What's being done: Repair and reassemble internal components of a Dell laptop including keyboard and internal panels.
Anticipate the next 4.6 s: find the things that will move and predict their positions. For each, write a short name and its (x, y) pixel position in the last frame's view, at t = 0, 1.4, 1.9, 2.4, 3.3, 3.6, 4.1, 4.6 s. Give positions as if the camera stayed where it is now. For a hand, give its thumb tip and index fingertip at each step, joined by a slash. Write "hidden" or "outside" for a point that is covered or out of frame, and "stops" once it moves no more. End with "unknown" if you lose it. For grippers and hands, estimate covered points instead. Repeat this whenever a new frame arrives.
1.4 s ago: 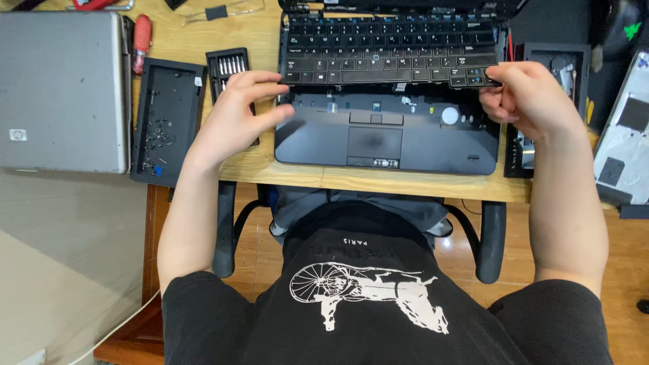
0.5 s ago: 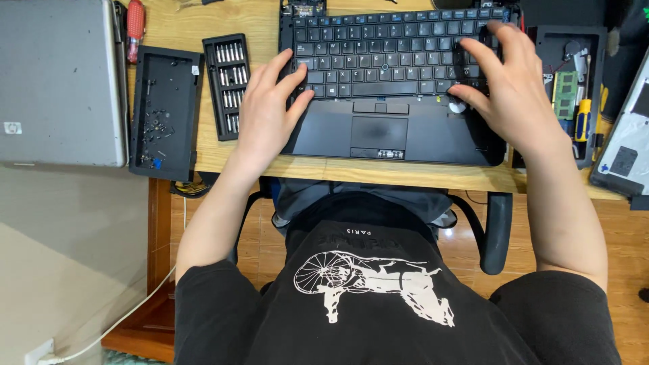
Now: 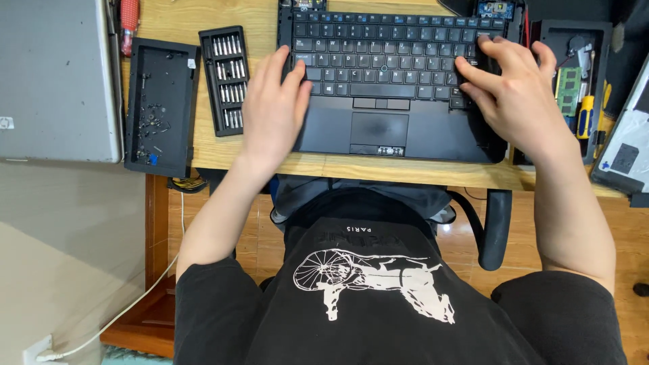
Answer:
black laptop keyboard: (390, 57) hidden (390, 58) (388, 58) (369, 66) (381, 60) (393, 54) (404, 56)
left hand: (306, 87)/(300, 65) (388, 153)/(396, 104) (410, 170)/(423, 125) (410, 171)/(423, 122) (331, 76)/(331, 49) (327, 76)/(330, 38) (332, 76)/(345, 39) (347, 83)/(346, 42)

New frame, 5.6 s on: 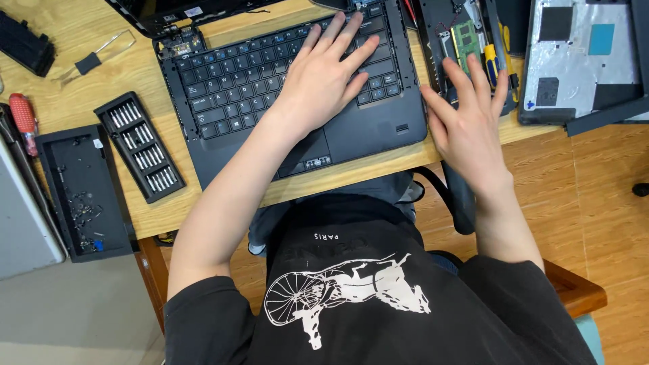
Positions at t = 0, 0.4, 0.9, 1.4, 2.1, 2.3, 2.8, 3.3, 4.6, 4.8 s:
black laptop keyboard: (284, 73) (299, 71) stops
silver precision screwdriver: hidden (432, 105) (432, 105) (439, 98) (372, 130) (343, 140) (355, 103) (341, 119) (342, 144) (342, 145)
left hand: (364, 77)/(375, 40) (364, 70)/(374, 31) (402, 146)/(421, 116) (417, 130)/(418, 82) (333, 154)/(333, 147) (310, 161)/(310, 155) (146, 175)/(135, 173) unknown
right hand: (429, 111)/(424, 93) (435, 137)/(437, 115) (427, 142)/(445, 131) (453, 136)/(464, 135) (388, 118)/(382, 115) (372, 118)/(358, 124) (374, 101)/(373, 104) (356, 112)/(350, 114) (357, 147)/(353, 135) (357, 148)/(353, 136)

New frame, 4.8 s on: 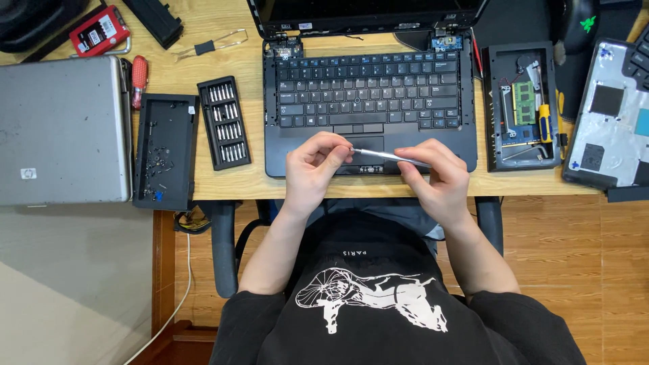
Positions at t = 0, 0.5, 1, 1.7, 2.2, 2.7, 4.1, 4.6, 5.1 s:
silver precision screwdriver: (388, 156) (389, 157) (388, 158) (387, 160) (390, 162) (393, 166) (460, 32) hidden hidden
left hand: (345, 150)/(349, 147) (346, 149)/(349, 146) (344, 148)/(348, 145) (344, 149)/(347, 145) (355, 161)/(356, 156) (363, 169)/(361, 158) (430, 93)/(437, 64) (429, 93)/(436, 64) (434, 91)/(443, 61)
right hand: (400, 163)/(401, 150) (398, 164)/(400, 152) (397, 165)/(400, 153) (399, 159)/(391, 155) (398, 165)/(392, 158) (400, 168)/(396, 161) (475, 26)/(487, 28) unknown

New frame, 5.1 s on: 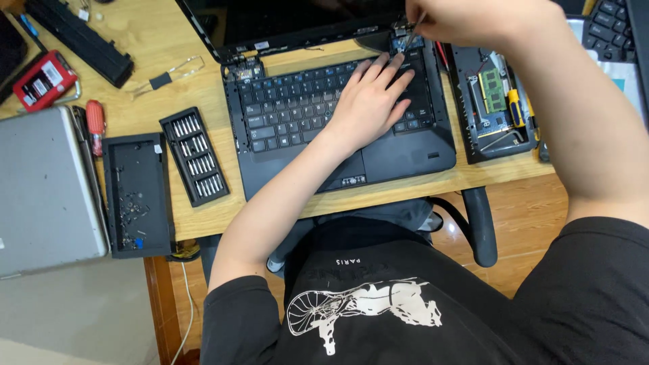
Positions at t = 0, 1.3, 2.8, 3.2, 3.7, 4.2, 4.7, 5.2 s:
silver precision screwdriver: hidden (422, 15) (413, 33) (423, 12) (389, 117) (370, 127) (365, 141) (368, 156)
left hand: (406, 103)/(410, 72) (405, 101)/(408, 70) (403, 101)/(407, 68) (399, 107)/(395, 61) (207, 189)/(202, 185) (138, 170)/(128, 167) (232, 168)/(231, 163) (314, 164)/(318, 159)

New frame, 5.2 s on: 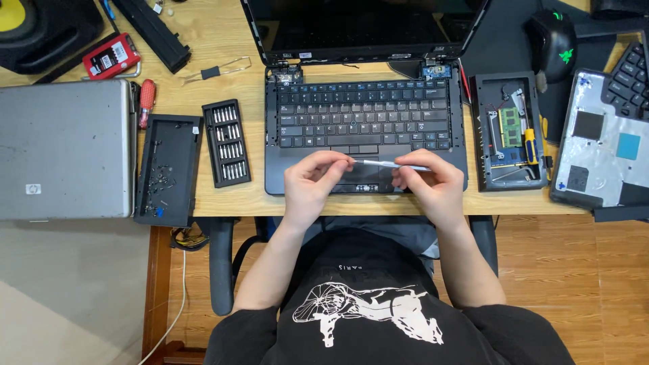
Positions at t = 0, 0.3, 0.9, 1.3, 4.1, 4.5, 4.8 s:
left hand: (343, 163)/(348, 159) (345, 166)/(350, 162) (345, 165)/(350, 160) (355, 173)/(355, 165) (312, 128)/(284, 100) (314, 129)/(287, 100) (316, 128)/(290, 100)

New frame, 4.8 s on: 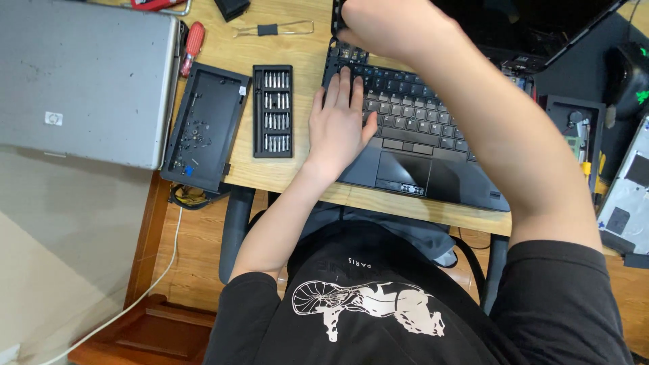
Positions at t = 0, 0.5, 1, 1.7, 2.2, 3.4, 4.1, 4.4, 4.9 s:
silver precision screwdriver: hidden hidden hidden hidden (405, 96) (235, 97) (284, 109) stops
left hand: (374, 115)/(356, 78) (373, 116)/(357, 80) (373, 116)/(356, 80) (374, 115)/(358, 78) (380, 116)/(369, 82) (257, 110)/(246, 103) (421, 185)/(434, 154) (426, 185)/(438, 157) (426, 187)/(440, 159)
right hand: (346, 42)/(359, 23) (344, 43)/(356, 23) (344, 48)/(357, 22) (355, 48)/(360, 31) (407, 91)/(408, 95) (389, 179)/(381, 179) (619, 228)/(623, 222) outside outside

